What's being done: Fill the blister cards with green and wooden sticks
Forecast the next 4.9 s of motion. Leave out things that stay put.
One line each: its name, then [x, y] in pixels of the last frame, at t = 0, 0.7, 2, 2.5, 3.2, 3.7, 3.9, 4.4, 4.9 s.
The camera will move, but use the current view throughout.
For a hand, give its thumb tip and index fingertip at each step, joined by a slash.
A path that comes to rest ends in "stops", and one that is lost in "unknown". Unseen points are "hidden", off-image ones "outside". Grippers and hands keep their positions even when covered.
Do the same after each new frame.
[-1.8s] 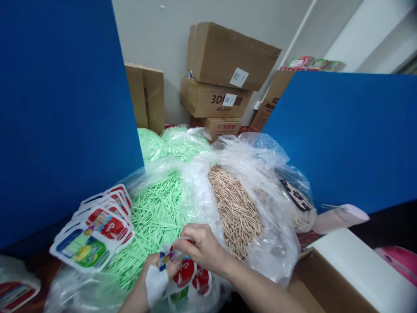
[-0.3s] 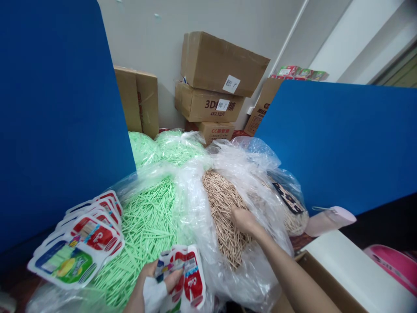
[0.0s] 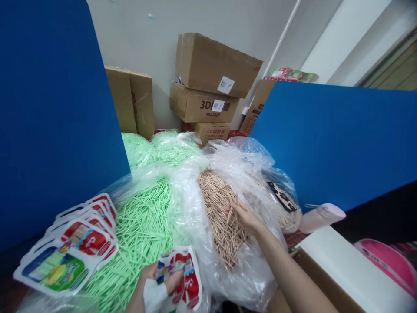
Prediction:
green and red printed blister card: [170, 266] [181, 252] [213, 218] [215, 215] [208, 227] [199, 234] [195, 234] [184, 238] [191, 245]
bunch of wooden sticks: [231, 213] [227, 210] [225, 206] [227, 209] hidden hidden hidden hidden hidden
right hand: [232, 202]/[228, 206] [226, 198]/[225, 203] [224, 206]/[219, 197] [232, 204]/[229, 185] [217, 213]/[213, 205] [207, 219]/[208, 225] [214, 209]/[208, 209] [223, 228]/[222, 232] [222, 209]/[224, 203]

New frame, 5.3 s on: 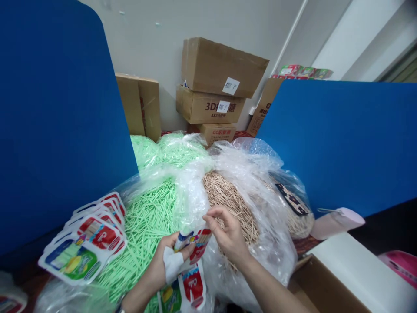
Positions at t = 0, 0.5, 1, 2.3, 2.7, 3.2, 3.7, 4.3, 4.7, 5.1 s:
green and red printed blister card: [194, 245] [179, 252] [180, 281] [166, 276] [166, 275] [165, 276] [151, 264] [143, 256] [144, 243] [140, 242]
bunch of green sticks: hidden hidden hidden [164, 229] [165, 222] [155, 232] [163, 211] [163, 206] [164, 196] [148, 215]
left hand: [196, 245]/[194, 247] [184, 255]/[182, 262] [172, 296]/[161, 304] [158, 299]/[142, 308] [158, 295]/[142, 304] [157, 298]/[140, 308] [146, 282]/[127, 298] [139, 272]/[124, 288] [141, 257]/[135, 269] [138, 252]/[138, 259]
right hand: [210, 218]/[209, 217] [176, 244]/[189, 250] [163, 222]/[163, 218] [168, 225]/[170, 226] [165, 207]/[164, 215] [154, 236]/[157, 230] [157, 208]/[158, 214] [161, 206]/[164, 207] [157, 198]/[153, 200] [142, 220]/[137, 219]

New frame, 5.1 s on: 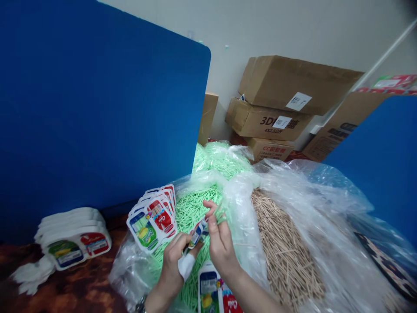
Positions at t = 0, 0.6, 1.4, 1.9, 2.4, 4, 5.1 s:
green and red printed blister card: [199, 235] [198, 233] [196, 230] [183, 236] [183, 234] [157, 222] [154, 225]
green and red printed blister card: [219, 293] [219, 293] [219, 293] [219, 293] [219, 293] [219, 293] [212, 278]
bunch of green sticks: [216, 214] [207, 216] hidden hidden hidden hidden hidden
left hand: [198, 244]/[197, 250] [197, 240]/[198, 241] [195, 233]/[193, 228] [182, 238]/[182, 233] [181, 236]/[179, 227] [160, 225]/[153, 212] unknown
right hand: [212, 216]/[205, 213] [206, 218]/[203, 204] [208, 216]/[206, 219] [195, 225]/[192, 224] [196, 224]/[193, 223] [232, 259]/[231, 257] [221, 266]/[222, 272]

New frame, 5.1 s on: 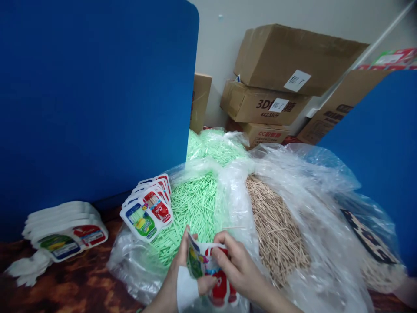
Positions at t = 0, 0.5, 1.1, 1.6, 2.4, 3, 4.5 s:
green and red printed blister card: [205, 261] [206, 256] [196, 257] [201, 267] [207, 268] [209, 268] [190, 234]
right hand: [214, 249]/[215, 254] [208, 247]/[217, 256] [199, 254]/[211, 265] [214, 214]/[213, 212] [204, 208]/[199, 209] [201, 211]/[199, 211] [214, 195]/[209, 194]

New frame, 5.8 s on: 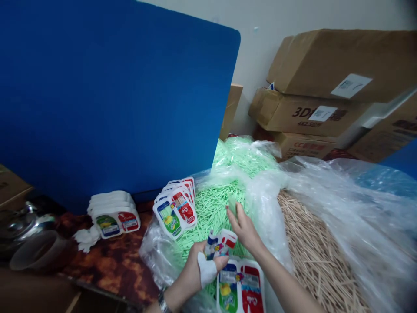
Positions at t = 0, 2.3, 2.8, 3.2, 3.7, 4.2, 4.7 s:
green and red printed blister card: [220, 246] hidden hidden hidden [277, 258] [278, 263] [276, 258]
bunch of wooden sticks: hidden hidden [306, 226] [316, 233] [341, 242] [334, 247] hidden

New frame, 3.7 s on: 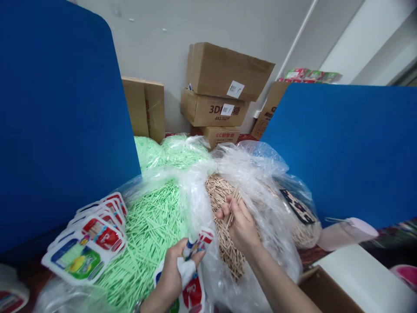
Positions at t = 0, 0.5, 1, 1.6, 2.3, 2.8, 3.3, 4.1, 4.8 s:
green and red printed blister card: [197, 244] [199, 247] [198, 244] [185, 255] [188, 270] [181, 285] [174, 274] [147, 278] [157, 278]
bunch of wooden sticks: [231, 209] [222, 216] hidden hidden hidden hidden hidden hidden hidden
left hand: [204, 251]/[199, 255] [202, 251]/[198, 262] [199, 250]/[196, 257] [188, 260]/[186, 268] [189, 273]/[190, 271] [180, 285]/[184, 270] [180, 276]/[180, 274] [152, 282]/[144, 296] [148, 297]/[137, 312]
right hand: [234, 201]/[227, 201] [218, 220]/[210, 220] [218, 228]/[208, 211] [219, 225]/[216, 222] [225, 203]/[222, 204] [224, 206]/[227, 189] [192, 265]/[187, 260] [149, 263]/[154, 270] [158, 228]/[157, 229]

